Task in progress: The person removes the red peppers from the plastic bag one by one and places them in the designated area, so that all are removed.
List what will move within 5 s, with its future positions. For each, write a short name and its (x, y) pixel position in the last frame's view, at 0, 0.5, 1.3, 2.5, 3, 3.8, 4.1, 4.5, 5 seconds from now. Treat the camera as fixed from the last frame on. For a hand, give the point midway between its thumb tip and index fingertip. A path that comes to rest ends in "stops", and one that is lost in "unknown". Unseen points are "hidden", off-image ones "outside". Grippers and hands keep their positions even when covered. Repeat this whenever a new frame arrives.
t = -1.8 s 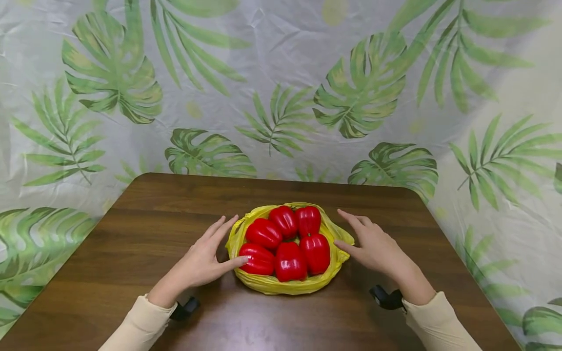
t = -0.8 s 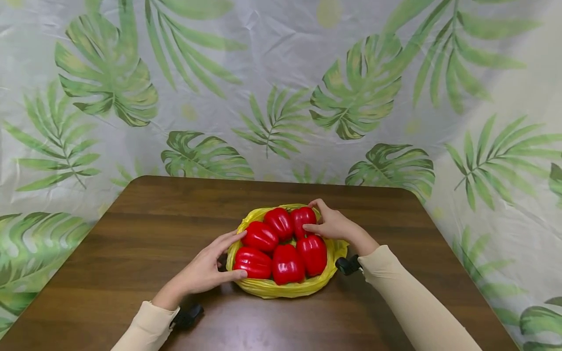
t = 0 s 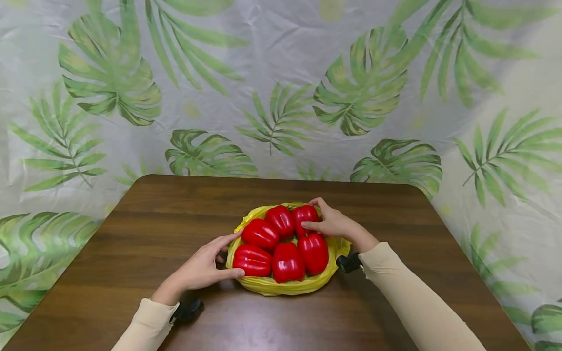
red bell pepper: (306, 219) (304, 217) (305, 215) (307, 213) (311, 210) (326, 207) (327, 207) (333, 206) (351, 203)
left hand: (247, 251) (246, 250) (246, 250) (246, 251) (246, 252) (243, 251) (242, 250) (238, 247) (236, 246)
right hand: (309, 215) (309, 212) (310, 208) (312, 206) (317, 202) (333, 198) (334, 198) (340, 196) (359, 194)

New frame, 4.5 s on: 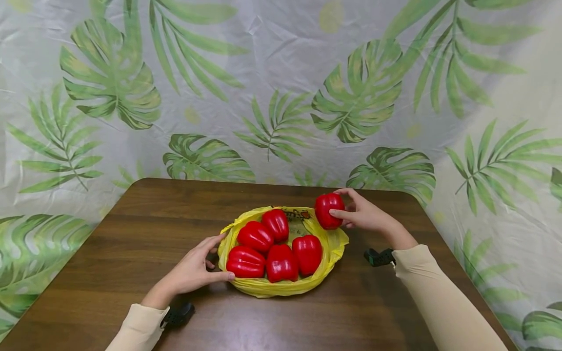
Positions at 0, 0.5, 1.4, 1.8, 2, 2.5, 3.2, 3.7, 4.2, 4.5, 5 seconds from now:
red bell pepper: (329, 211) (348, 208) (352, 224) stops
right hand: (336, 202) (355, 200) (358, 215) (356, 216) (356, 216) (356, 216) (358, 216) (365, 203) (349, 206) (333, 214) (312, 226)

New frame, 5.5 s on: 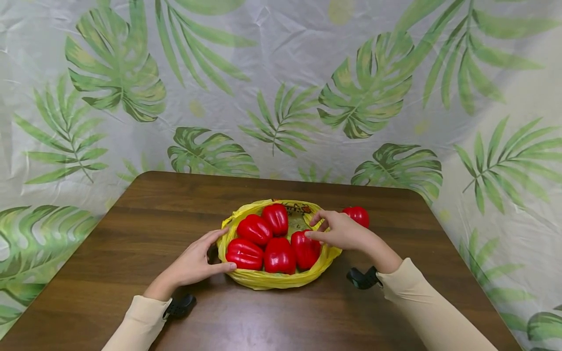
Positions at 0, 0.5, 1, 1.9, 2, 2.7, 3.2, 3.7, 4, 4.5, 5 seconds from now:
red bell pepper: (306, 250) (305, 249) (305, 249) (304, 247) (304, 246) (303, 245) (304, 238) (317, 226) (331, 218) (357, 206) (373, 206)
right hand: (312, 232) (310, 237) (308, 237) (306, 235) (306, 235) (306, 233) (308, 225) (321, 212) (335, 205) (361, 194) (378, 193)

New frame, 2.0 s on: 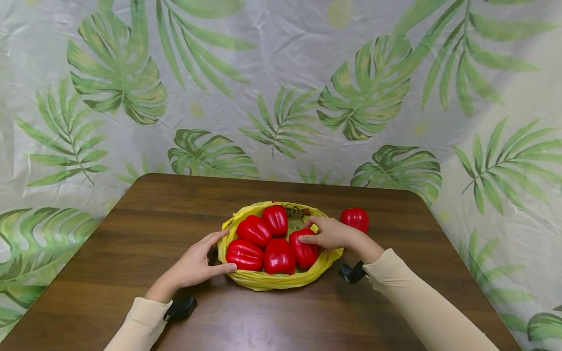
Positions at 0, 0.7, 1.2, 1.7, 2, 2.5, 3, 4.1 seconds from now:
red bell pepper: (304, 248) (303, 247) (304, 239) (317, 227) (331, 219) (356, 207) (372, 207) (391, 216)
right hand: (306, 236) (306, 234) (308, 226) (320, 213) (335, 206) (361, 195) (377, 194) (397, 204)

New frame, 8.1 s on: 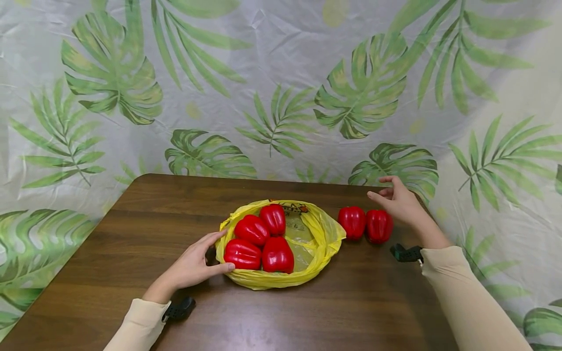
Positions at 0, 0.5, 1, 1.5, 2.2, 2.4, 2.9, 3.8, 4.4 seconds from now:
right hand: (375, 186) (342, 192) (312, 205) (293, 210) (285, 210) (286, 210) (280, 210) stops

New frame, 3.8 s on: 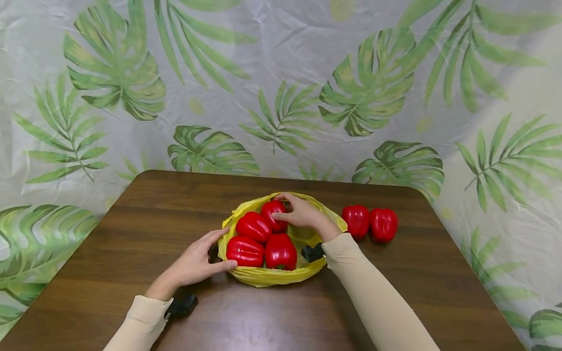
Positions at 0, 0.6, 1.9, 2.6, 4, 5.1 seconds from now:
red bell pepper: (275, 216) (275, 215) (297, 215) (307, 218) (372, 202) (414, 212)
right hand: (278, 206) (279, 208) (300, 206) (311, 208) (385, 191) (424, 203)

